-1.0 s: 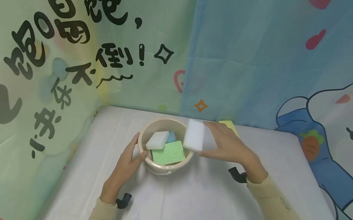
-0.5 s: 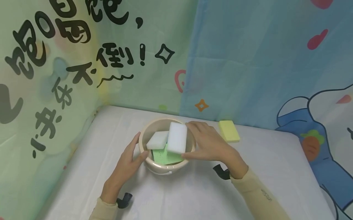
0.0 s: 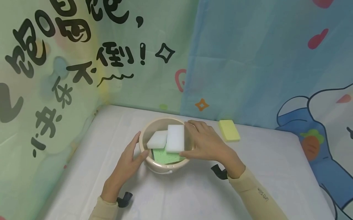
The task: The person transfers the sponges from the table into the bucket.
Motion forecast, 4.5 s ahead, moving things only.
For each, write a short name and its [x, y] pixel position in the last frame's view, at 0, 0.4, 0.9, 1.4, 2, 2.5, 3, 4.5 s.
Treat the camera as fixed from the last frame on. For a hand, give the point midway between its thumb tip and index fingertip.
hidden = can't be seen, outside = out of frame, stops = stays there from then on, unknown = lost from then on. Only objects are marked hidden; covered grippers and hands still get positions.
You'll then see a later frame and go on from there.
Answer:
right hand: [194, 136] [197, 134] [214, 128] [231, 126] [238, 129] [238, 132] [238, 134] unknown

